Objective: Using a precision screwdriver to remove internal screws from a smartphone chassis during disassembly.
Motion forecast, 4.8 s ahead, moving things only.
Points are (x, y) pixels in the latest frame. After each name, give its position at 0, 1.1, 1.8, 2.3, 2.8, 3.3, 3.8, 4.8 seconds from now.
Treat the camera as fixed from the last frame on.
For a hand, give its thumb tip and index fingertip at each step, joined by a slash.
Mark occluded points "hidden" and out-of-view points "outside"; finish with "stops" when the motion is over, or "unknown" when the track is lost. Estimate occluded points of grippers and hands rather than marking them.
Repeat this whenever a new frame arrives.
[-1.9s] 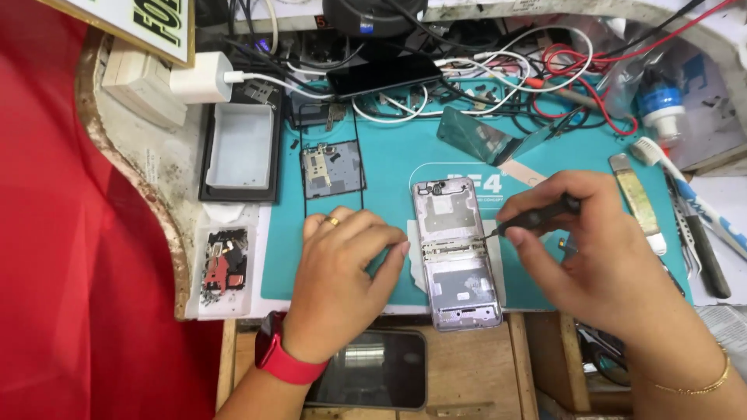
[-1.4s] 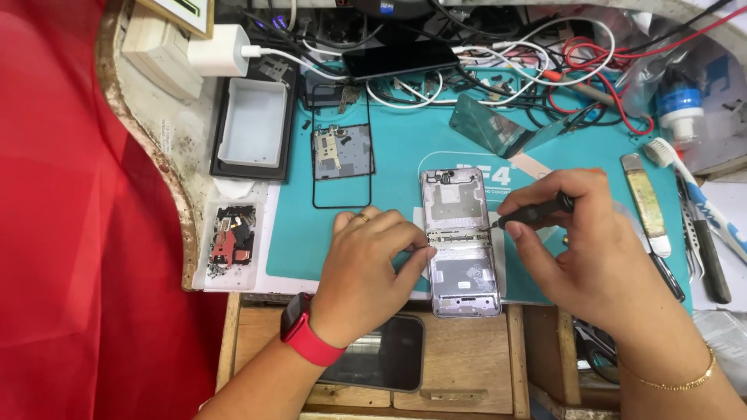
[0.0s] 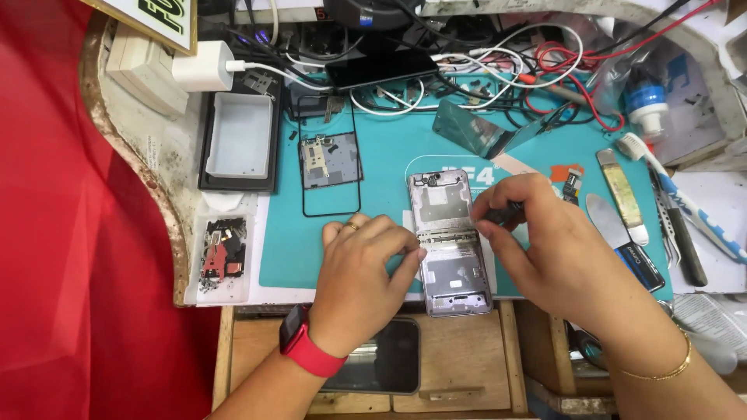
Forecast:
black precision screwdriver: (502, 215) (498, 220) (517, 211) (513, 215) (513, 211) (516, 213) stops
left hand: (423, 250)/(412, 263) (427, 251)/(417, 262) (423, 250)/(413, 263) (422, 249)/(410, 263) (415, 236)/(413, 248) (417, 240)/(416, 249) (417, 241)/(417, 250) (428, 252)/(428, 256)
right hand: (488, 228)/(496, 209) (475, 243)/(488, 208) (489, 224)/(520, 200) (492, 227)/(523, 207) (513, 229)/(522, 200) (510, 230)/(524, 200) (496, 234)/(519, 203) (504, 232)/(541, 199)

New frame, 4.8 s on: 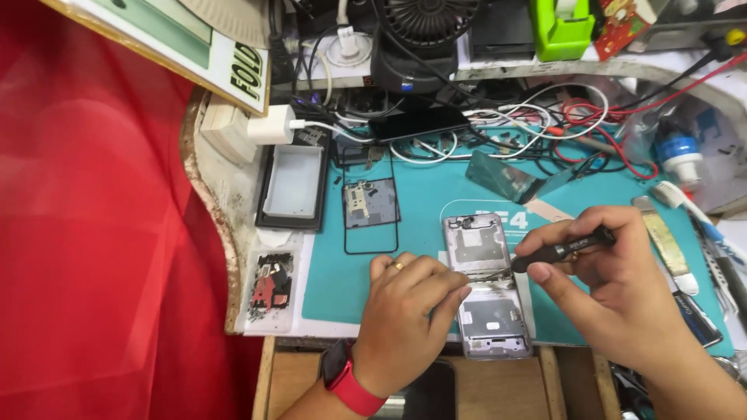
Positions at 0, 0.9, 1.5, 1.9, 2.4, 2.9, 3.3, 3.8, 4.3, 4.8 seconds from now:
black precision screwdriver: (558, 251) (531, 254) (504, 262) (503, 263) (504, 263) (503, 266) (587, 267) (509, 266) (522, 260) (495, 264)
left hand: (466, 285)/(466, 290) (443, 264)/(443, 273) (452, 281)/(447, 291) (454, 282)/(447, 291) (450, 276)/(443, 284) (446, 274)/(441, 284) (444, 271)/(441, 281) (445, 271)/(442, 280) (445, 273)/(441, 282) (451, 280)/(446, 290)
right hand: (541, 270)/(577, 238) (515, 265)/(544, 225) (494, 275)/(506, 247) (493, 274)/(503, 245) (492, 276)/(501, 247) (492, 278)/(506, 252) (564, 274)/(618, 243) (503, 278)/(513, 242) (513, 272)/(528, 237) (489, 275)/(495, 244)

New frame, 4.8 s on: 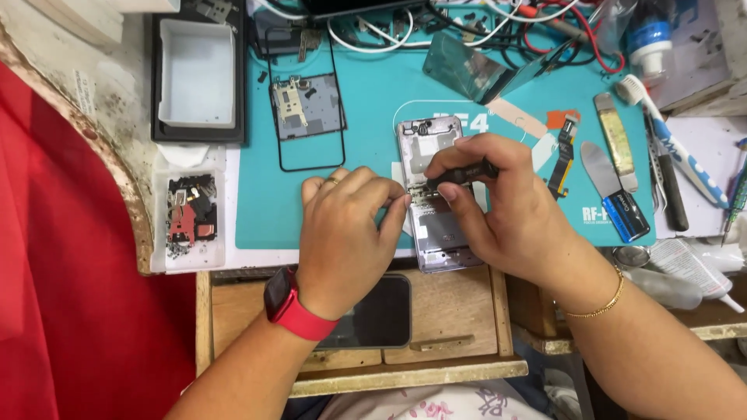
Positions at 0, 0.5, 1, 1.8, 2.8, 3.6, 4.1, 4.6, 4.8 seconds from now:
black precision screwdriver: (460, 175) (457, 174) (482, 159) (437, 171) (437, 171) (447, 166) (464, 154) (487, 145) (523, 124)
left hand: (406, 197)/(401, 208) (407, 196)/(401, 209) (408, 196)/(402, 209) (402, 194)/(399, 209) (402, 196)/(401, 208) (404, 193)/(400, 205) (396, 184)/(400, 192) (407, 193)/(402, 203) (303, 135)/(307, 147)
right hand: (451, 188)/(462, 150) (444, 184)/(455, 153) (465, 171)/(489, 135) (412, 173)/(434, 165) (438, 186)/(432, 163) (445, 181)/(453, 154) (456, 171)/(481, 139) (470, 164)/(509, 126) (498, 142)/(553, 104)

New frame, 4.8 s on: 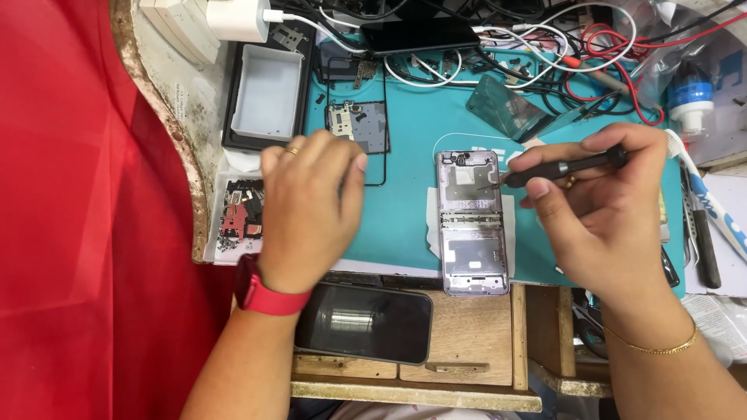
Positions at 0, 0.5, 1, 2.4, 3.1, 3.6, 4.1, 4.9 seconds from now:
black precision screwdriver: (560, 169) (545, 178) (573, 173) (538, 189) (503, 205) (490, 205) (493, 207) (552, 181)
thin silver hinge strip: (472, 223) (472, 223) (472, 223) (312, 241) (322, 239) stops
thin silver hinge strip: (472, 215) (472, 215) (472, 215) (472, 215) (472, 215) (472, 215) (469, 215) (330, 189)
left hand: (359, 158)/(360, 168) (320, 216)/(328, 229) (298, 196)/(324, 201) (301, 237)/(304, 242) (424, 202)/(438, 214) (424, 201)/(431, 219) (425, 209)/(434, 226) (298, 195)/(299, 201)
right hand: (535, 182)/(590, 154) (527, 192)/(565, 167) (561, 181)/(554, 184) (519, 190)/(535, 195) (493, 214)/(492, 197) (490, 215)/(495, 202) (493, 218)/(502, 207) (532, 185)/(545, 186)

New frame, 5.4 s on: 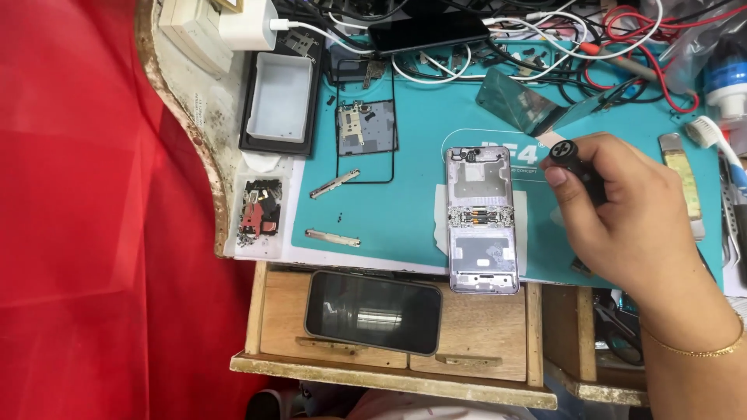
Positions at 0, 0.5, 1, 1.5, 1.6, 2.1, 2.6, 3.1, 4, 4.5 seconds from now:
black precision screwdriver: (579, 168) (572, 178) (544, 204) (498, 211) (492, 212) (478, 203) (481, 204) (511, 193) (492, 200) (475, 200)
left hand: (399, 314)/(415, 293) outside (417, 194)/(430, 188) (467, 307)/(450, 187) (467, 307)/(448, 187) (471, 303)/(447, 189) (470, 307)/(450, 187) (433, 218)/(436, 224) (450, 229)/(438, 234) (447, 226)/(441, 229)
right hand: (555, 171)/(563, 173) (550, 180)/(561, 179) (529, 209)/(565, 179) (490, 217)/(504, 198) (482, 219)/(495, 200) (460, 213)/(480, 192) (471, 211)/(487, 195) (490, 209)/(525, 186) (476, 205)/(501, 190) (453, 209)/(474, 183)

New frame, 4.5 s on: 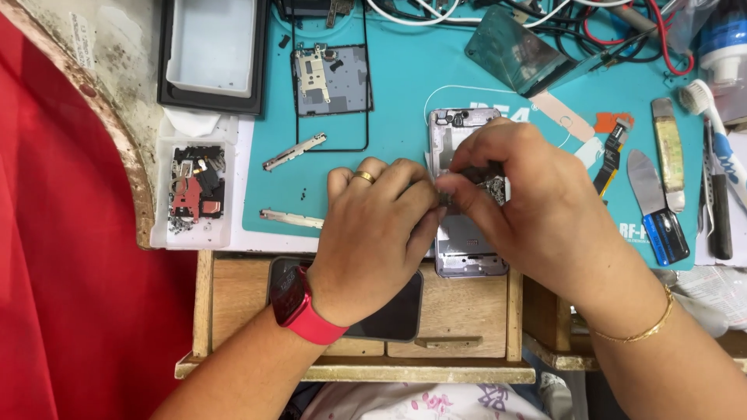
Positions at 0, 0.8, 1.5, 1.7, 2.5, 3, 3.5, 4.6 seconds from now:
black precision screwdriver: (476, 175) (484, 177) (523, 169) (537, 175) (506, 197) (503, 198) (516, 194) (552, 181)
left hand: (438, 205)/(429, 207) (440, 207)/(427, 211) (441, 195)/(431, 206) (450, 203)/(443, 209) (453, 210)/(426, 219) (436, 195)/(417, 213) (450, 211)/(429, 220) (437, 197)/(426, 211)
right hand: (448, 185)/(478, 154) (472, 196)/(497, 172) (500, 190)/(550, 159) (512, 194)/(564, 162) (468, 203)/(496, 194) (509, 216)/(520, 192) (496, 205)/(531, 186) (529, 197)/(573, 169)

